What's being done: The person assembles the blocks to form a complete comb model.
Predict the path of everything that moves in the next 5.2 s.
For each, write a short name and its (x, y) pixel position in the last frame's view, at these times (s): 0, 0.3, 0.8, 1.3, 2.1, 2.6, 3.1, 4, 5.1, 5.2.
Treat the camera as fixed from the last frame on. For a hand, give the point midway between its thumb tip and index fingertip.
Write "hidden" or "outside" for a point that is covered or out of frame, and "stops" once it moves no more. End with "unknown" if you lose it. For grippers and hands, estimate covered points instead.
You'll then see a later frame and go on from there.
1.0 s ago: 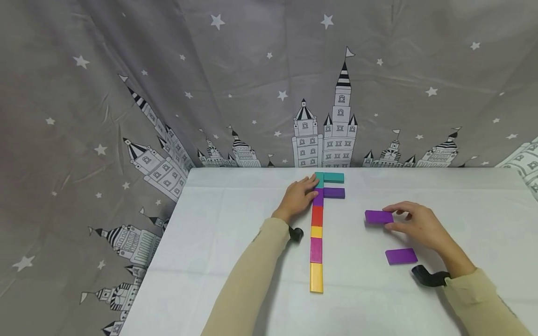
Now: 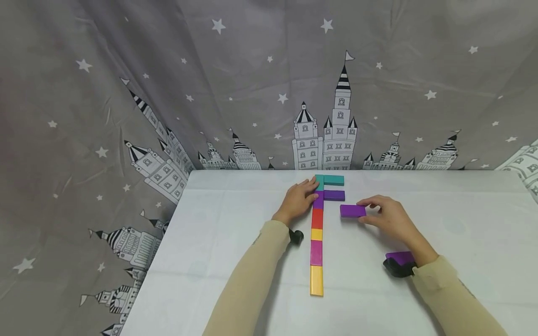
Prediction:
purple rectangular block: (353, 211) (348, 211) (340, 211) (336, 211) stops
right hand: (348, 211) (343, 211) (336, 210) (330, 210) (329, 211) (332, 209) (349, 205) (378, 229) (390, 255) (391, 257)

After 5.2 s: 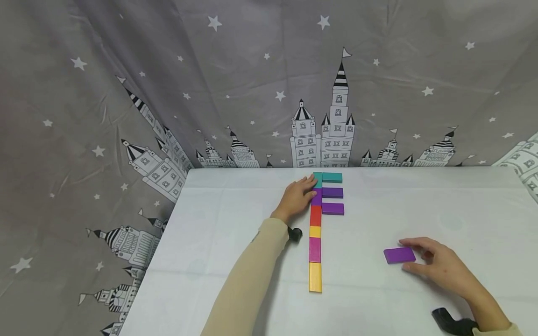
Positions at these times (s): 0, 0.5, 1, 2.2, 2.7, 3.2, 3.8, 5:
purple rectangular block: (399, 255) (399, 255) (398, 254) (372, 235) (357, 230) (346, 225) (336, 225) (333, 223)
right hand: (389, 253) (393, 255) (393, 253) (366, 235) (352, 230) (342, 225) (331, 224) (328, 224)

